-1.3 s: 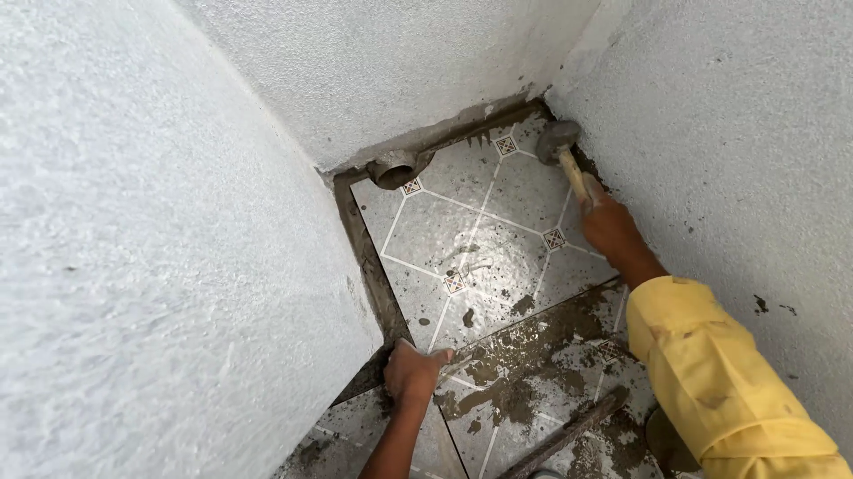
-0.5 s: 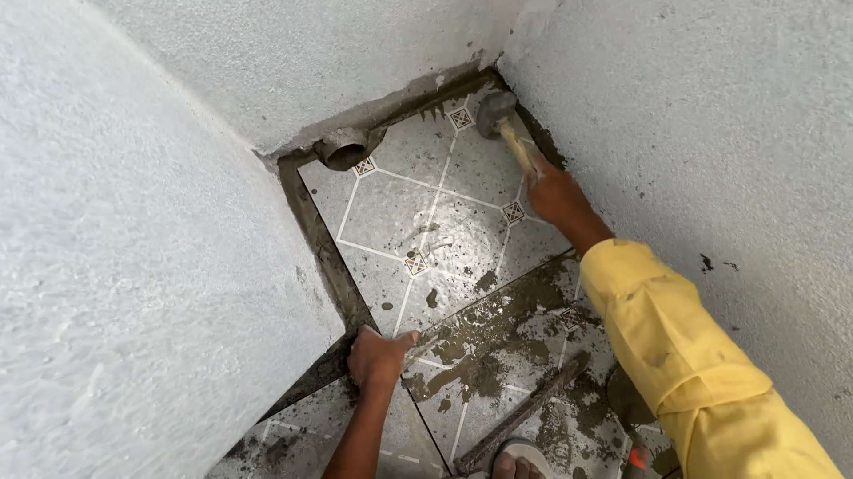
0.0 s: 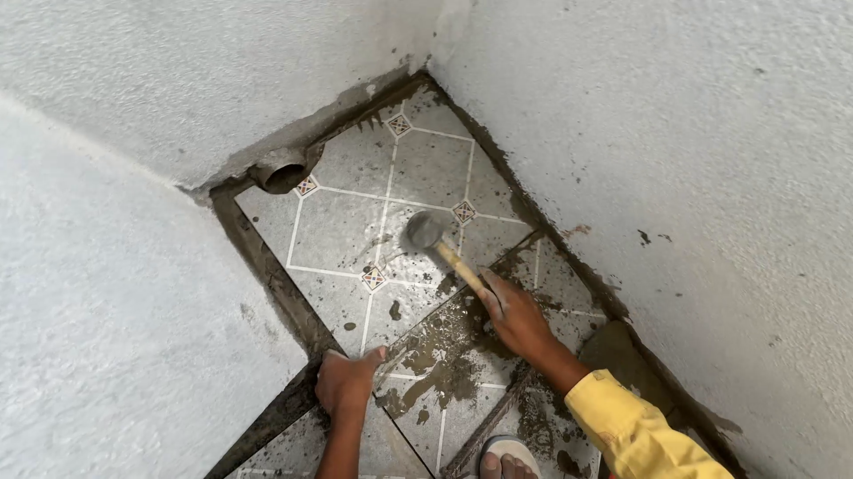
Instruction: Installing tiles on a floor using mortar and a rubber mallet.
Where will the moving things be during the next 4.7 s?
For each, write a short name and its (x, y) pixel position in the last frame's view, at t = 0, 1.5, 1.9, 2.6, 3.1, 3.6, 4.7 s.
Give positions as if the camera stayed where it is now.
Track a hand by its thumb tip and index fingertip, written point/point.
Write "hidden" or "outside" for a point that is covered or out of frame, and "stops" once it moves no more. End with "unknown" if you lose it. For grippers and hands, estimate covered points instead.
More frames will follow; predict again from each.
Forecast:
rubber mallet with wooden handle: (441, 247) (517, 209) (513, 216) (509, 209) (497, 196) (488, 177) (436, 127)
right hand: (484, 286)/(484, 259) (539, 270)/(546, 271) (534, 261)/(541, 268) (538, 249)/(546, 260) (525, 247)/(536, 256) (511, 229)/(522, 238) (462, 167)/(479, 174)

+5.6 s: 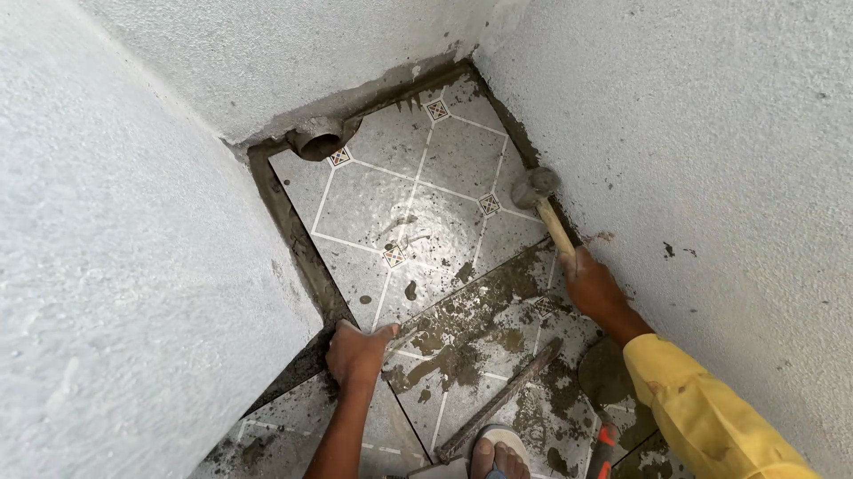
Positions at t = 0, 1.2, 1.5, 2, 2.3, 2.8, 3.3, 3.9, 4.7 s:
rubber mallet with wooden handle: (544, 205) (497, 164) (475, 152) (428, 158) (413, 179) (413, 231) (454, 263) stops
left hand: (395, 337)/(351, 340) (398, 333)/(355, 337) (395, 334)/(345, 334) (397, 336)/(355, 339) (396, 334)/(356, 338) (395, 336)/(359, 340) (388, 336)/(355, 338) (373, 324)/(357, 330) (367, 320)/(362, 330)
right hand: (567, 254)/(572, 266) (524, 214)/(534, 224) (500, 193)/(510, 200) (457, 202)/(471, 206) (445, 216)/(457, 219) (456, 267)/(471, 268) (490, 316)/(502, 314) (483, 319)/(493, 327) (481, 323)/(489, 333)

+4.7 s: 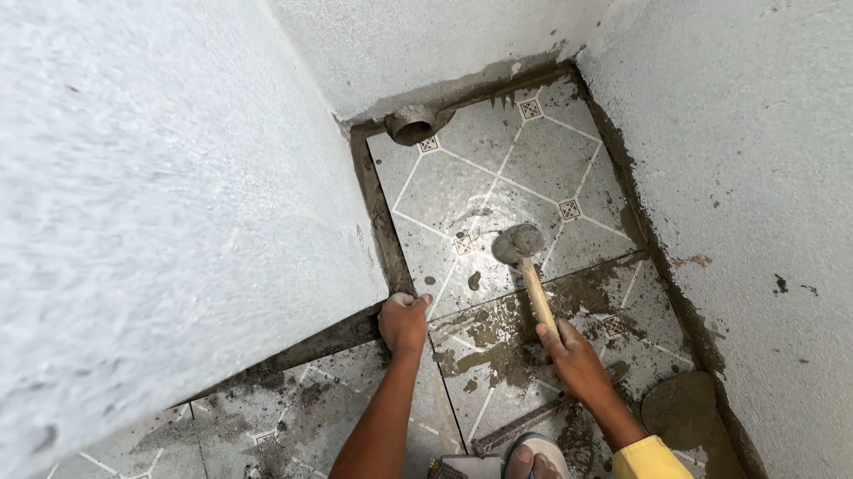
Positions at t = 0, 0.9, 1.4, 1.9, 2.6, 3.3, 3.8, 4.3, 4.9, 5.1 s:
rubber mallet with wooden handle: (526, 263) (596, 319) hidden hidden (624, 382) (607, 411) hidden hidden (635, 232) (646, 221)
left hand: (427, 298)/(420, 306) (428, 321)/(412, 307) (411, 323)/(402, 327) (414, 325)/(411, 331) (338, 463)/(342, 428) (473, 386)/(457, 330) (633, 337)/(612, 285) (604, 274)/(586, 227) (602, 269)/(564, 199) (598, 268)/(562, 199)
right hand: (543, 326)/(547, 340) (594, 378)/(611, 375) unknown

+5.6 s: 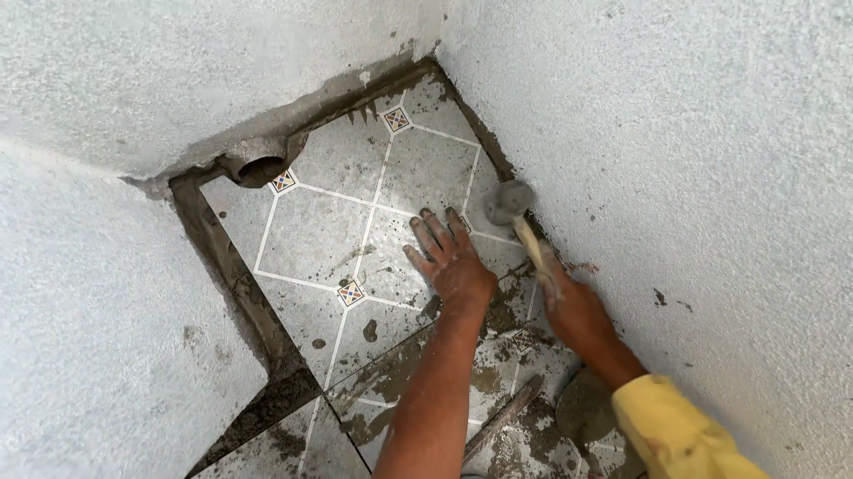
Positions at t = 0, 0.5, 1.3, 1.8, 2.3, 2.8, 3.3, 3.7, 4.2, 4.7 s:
rubber mallet with wooden handle: (520, 222) (502, 179) (457, 137) (496, 111) (516, 130) (505, 159) (508, 174) (499, 183) (516, 230) (505, 466)
left hand: (484, 286)/(443, 217) (483, 281)/(446, 214) (479, 279)/(450, 212) (485, 280)/(451, 214) (486, 277)/(450, 212) (488, 274)/(450, 206) (492, 257)/(448, 196) (434, 311)/(409, 274) (341, 389)/(314, 378) (348, 390)/(336, 370)
right hand: (545, 288)/(551, 253) (523, 246)/(530, 211) (487, 180)/(501, 134) (500, 189)/(510, 135) (515, 220)/(525, 180) (518, 237)/(517, 195) (534, 250)/(537, 204) (528, 256)/(528, 207) (520, 313)/(542, 259) (452, 469)/(466, 447)

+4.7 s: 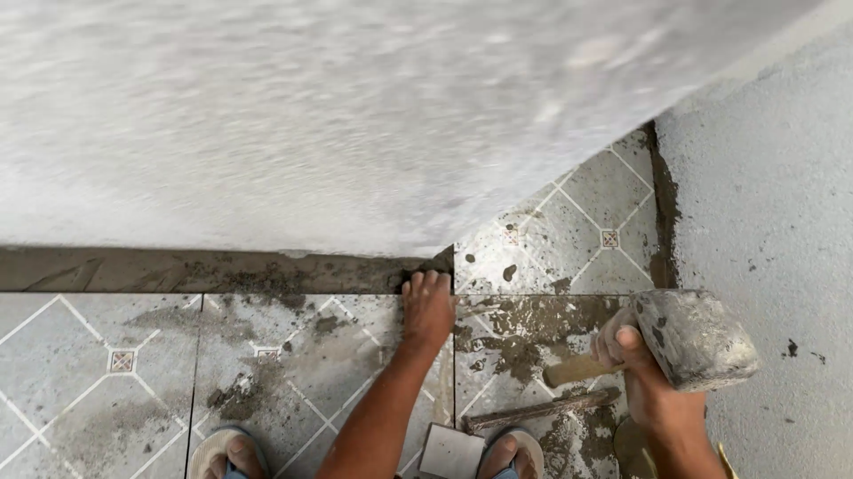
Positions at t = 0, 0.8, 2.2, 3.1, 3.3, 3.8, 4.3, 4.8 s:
rubber mallet with wooden handle: (662, 346) (385, 318) (415, 278) (431, 286) (423, 285) (533, 315) (468, 361) (439, 351)
left hand: (450, 306)/(449, 287) (362, 434)/(349, 407) outside/(220, 448) outside/(246, 436) (441, 377)/(433, 337) (439, 375)/(453, 340) (351, 336)/(390, 296) (348, 333)/(385, 298)
right hand: (619, 331)/(623, 333) (375, 340)/(377, 331) (417, 303)/(411, 288) (424, 302)/(417, 296) (430, 302)/(421, 294) (521, 353)/(533, 339) (491, 403)/(493, 395) (479, 386)/(482, 380)

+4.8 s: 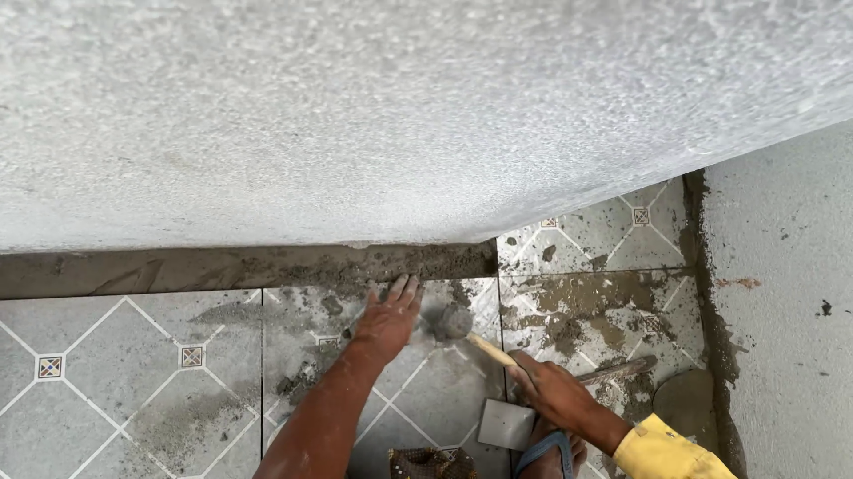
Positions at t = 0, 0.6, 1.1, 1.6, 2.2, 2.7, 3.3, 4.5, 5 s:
rubber mallet with wooden handle: (472, 337) (496, 328) (488, 324) (528, 303) (325, 319) (237, 305) (229, 303) (543, 354) (574, 354)
left hand: (386, 319)/(420, 285) (396, 316)/(424, 284) (333, 384)/(362, 328) (350, 388)/(319, 349) (298, 366)/(199, 352) (295, 354)/(189, 364) (287, 349)/(179, 365) (314, 365)/(306, 313) (457, 342)/(467, 292)
right hand: (514, 369)/(513, 364) (527, 360)/(531, 351) (533, 355)/(531, 340) (592, 335)/(575, 313) (379, 349)/(375, 321) (293, 321)/(289, 289) (287, 321)/(281, 297) (583, 412)/(580, 397) (558, 403)/(557, 401)

